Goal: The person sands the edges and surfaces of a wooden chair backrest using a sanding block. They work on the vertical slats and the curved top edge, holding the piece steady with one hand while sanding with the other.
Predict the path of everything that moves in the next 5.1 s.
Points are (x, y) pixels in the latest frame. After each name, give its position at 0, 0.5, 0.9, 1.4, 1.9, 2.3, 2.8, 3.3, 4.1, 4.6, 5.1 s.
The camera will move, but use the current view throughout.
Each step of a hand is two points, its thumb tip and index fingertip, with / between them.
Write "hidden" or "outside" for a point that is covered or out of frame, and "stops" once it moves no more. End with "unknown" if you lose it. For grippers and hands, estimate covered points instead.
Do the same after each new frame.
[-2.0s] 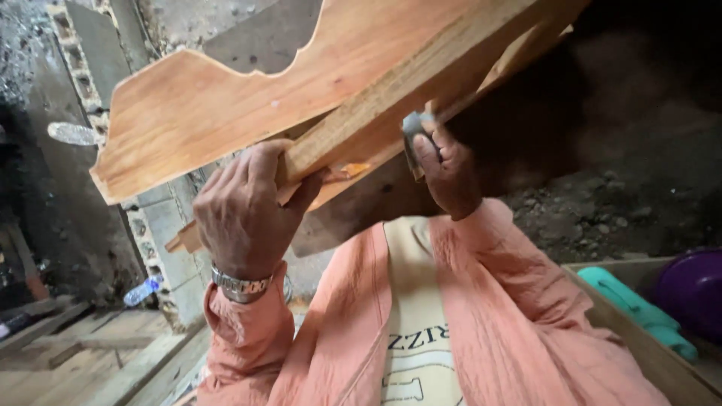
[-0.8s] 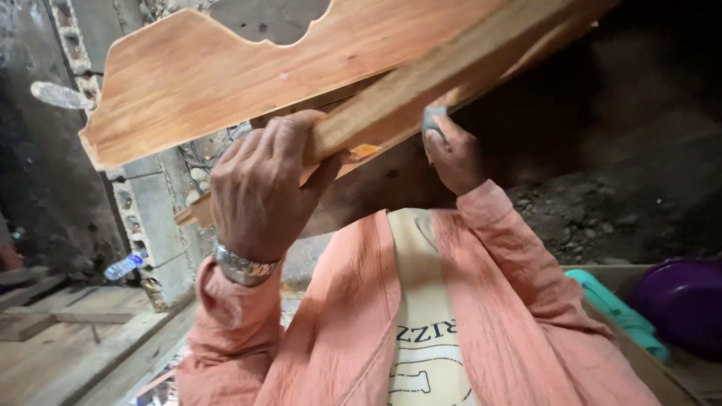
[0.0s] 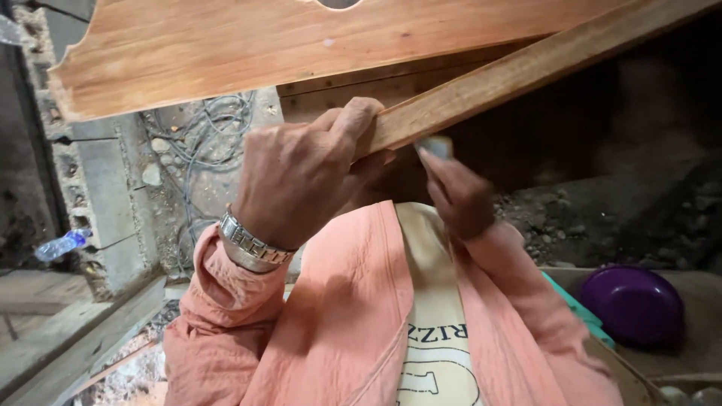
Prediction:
slatted wooden chair backrest: (525, 70) (491, 81) (504, 84) (487, 91) (472, 97) (515, 104) (529, 85) (516, 85) (507, 88) (513, 90) (518, 84)
gray and yellow sanding block: (435, 148) (426, 130) (420, 119) (417, 163) (424, 155) (438, 179) (422, 126) (426, 127) (432, 128) (431, 143) (460, 143)
left hand: (398, 148)/(368, 115) (390, 145)/(373, 105) (389, 154)/(375, 114) (358, 180)/(333, 125) (346, 187)/(335, 138) (362, 196)/(343, 148) (434, 140)/(371, 127) (410, 130)/(369, 118) (415, 126)/(364, 110) (416, 125)/(368, 120) (428, 129)/(373, 123)
right hand: (433, 176)/(422, 154) (412, 148)/(414, 157) (417, 148)/(417, 141) (416, 150)/(427, 166) (424, 156)/(416, 140) (440, 162)/(438, 140) (417, 142)/(415, 148) (419, 143)/(423, 128) (423, 144)/(419, 141) (432, 137)/(419, 120) (474, 147)/(476, 146)

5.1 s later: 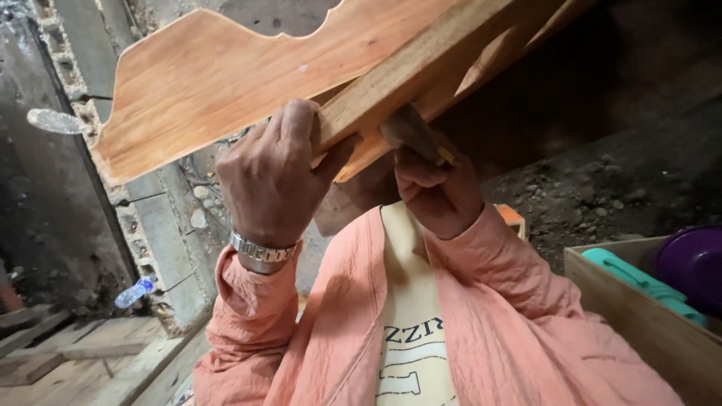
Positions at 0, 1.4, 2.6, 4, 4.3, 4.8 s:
slatted wooden chair backrest: (434, 65) (444, 60) (443, 68) (429, 76) (428, 74) (417, 72)
gray and yellow sanding block: (415, 133) (415, 131) (402, 141) (413, 141) (410, 140) (424, 147)
left hand: (362, 128)/(310, 135) (357, 128)/(310, 131) (366, 131)/(317, 137) (372, 141)/(317, 145) (370, 139)/(316, 138) (353, 127)/(307, 129)
right hand: (430, 134)/(430, 133) (431, 134)/(439, 136) (407, 172)/(421, 175) (425, 140)/(435, 146) (421, 138)/(429, 144) (428, 169)/(442, 175)

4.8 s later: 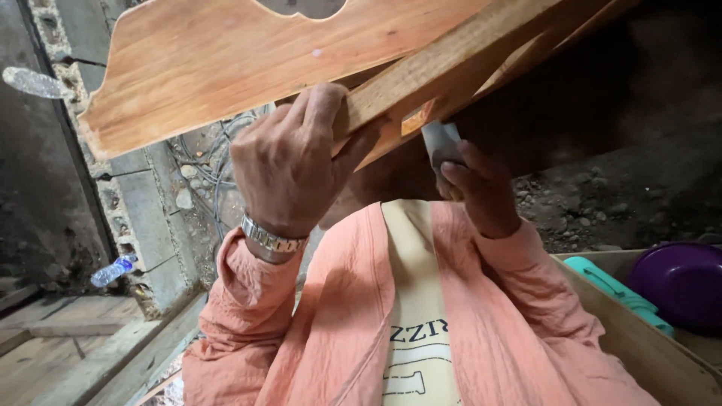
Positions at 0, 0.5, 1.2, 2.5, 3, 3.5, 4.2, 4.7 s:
slatted wooden chair backrest: (463, 65) (461, 64) (427, 70) (438, 12) (421, 9) (401, 34) (406, 63) (404, 58)
gray and yellow sanding block: (442, 144) (415, 132) (415, 110) (447, 78) (440, 58) (332, 143) (342, 162) (348, 172)
left hand: (387, 117)/(336, 114) (390, 117)/(336, 120) (333, 69)/(321, 70) outside/(268, 22) outside/(280, 21) (349, 45)/(299, 39) (362, 77)/(306, 70) (353, 84)/(300, 80)
right hand: (443, 167)/(458, 175) (415, 156)/(400, 135) (407, 152)/(396, 125) (487, 84)/(449, 92) (448, 63)/(456, 65) (325, 160)/(325, 161) (354, 167)/(347, 162) (358, 176)/(332, 157)

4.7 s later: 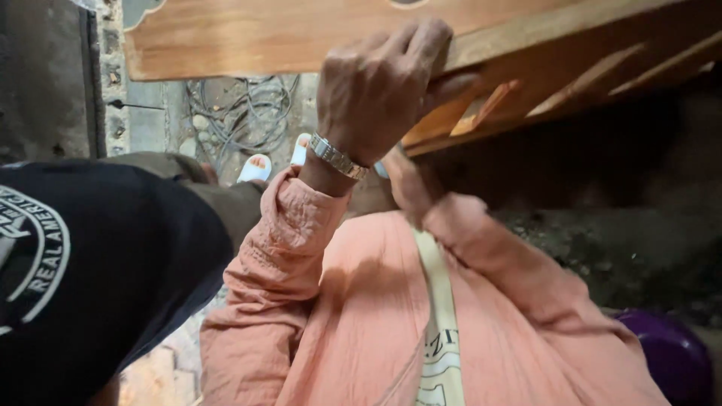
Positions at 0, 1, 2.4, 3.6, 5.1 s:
slatted wooden chair backrest: (553, 62) (539, 78) hidden (582, 56) (716, 39)
gray and yellow sanding block: (386, 165) (391, 138) (390, 174) hidden (662, 123)
right hand: (395, 171)/(376, 146) (389, 153)/(367, 132) (398, 208)/(386, 167) (444, 143)/(441, 160) (663, 161)/(660, 129)

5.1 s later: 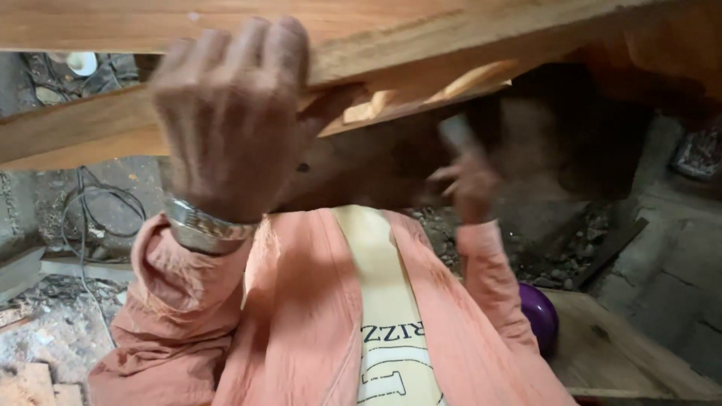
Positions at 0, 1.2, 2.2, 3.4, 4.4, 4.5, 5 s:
slatted wooden chair backrest: (350, 73) (423, 77) (429, 112) (438, 112) (412, 94) (411, 91) (375, 105)
gray and yellow sanding block: (457, 133) (506, 101) (509, 120) (514, 127) (525, 119) (540, 110) (476, 142)
left hand: (382, 93)/(281, 77) (388, 112)/(300, 93) (378, 146)/(302, 116) (395, 150)/(315, 122) (399, 123)/(307, 104) (397, 120)/(306, 106) (399, 125)/(301, 92)
right hand: (459, 169)/(456, 139) (497, 113)/(491, 88) (497, 135)/(517, 121) (500, 142)/(495, 115) (497, 136)/(477, 127) (521, 144)/(487, 142) (495, 172)/(461, 152)

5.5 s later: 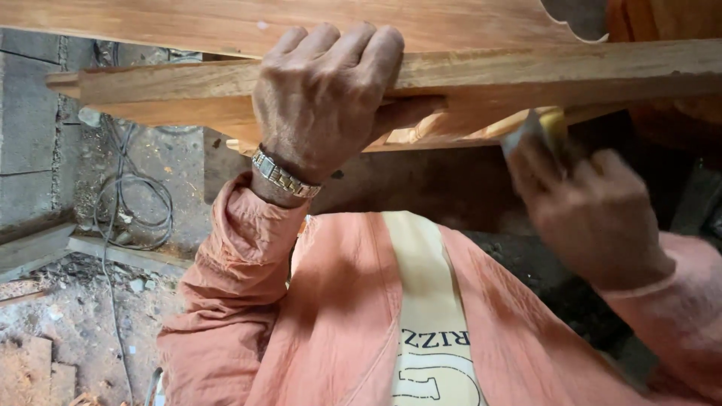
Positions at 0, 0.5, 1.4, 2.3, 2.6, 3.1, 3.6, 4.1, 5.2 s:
slatted wooden chair backrest: (423, 90) (415, 88) (417, 87) (420, 79) (421, 79) (419, 80) (416, 81) (425, 79) (488, 102)
gray and yellow sanding block: (535, 135) (501, 135) (526, 127) (526, 127) (508, 130) (538, 123) (489, 132) (478, 137) (483, 143)
left hand: (458, 102)/(376, 63) (459, 95)/(378, 64) (435, 82)/(380, 64) (457, 91)/(376, 72) (459, 97)/(379, 65) (460, 94)/(374, 69) (460, 105)/(373, 74) (454, 100)/(370, 68) (454, 126)/(380, 97)
right hand: (539, 159)/(518, 143) (499, 153)/(485, 128) (519, 138)/(503, 131) (517, 132)/(513, 131) (500, 136)/(493, 127) (531, 127)/(517, 110) (496, 152)/(476, 132) (479, 158)/(470, 126) (477, 151)/(473, 130)

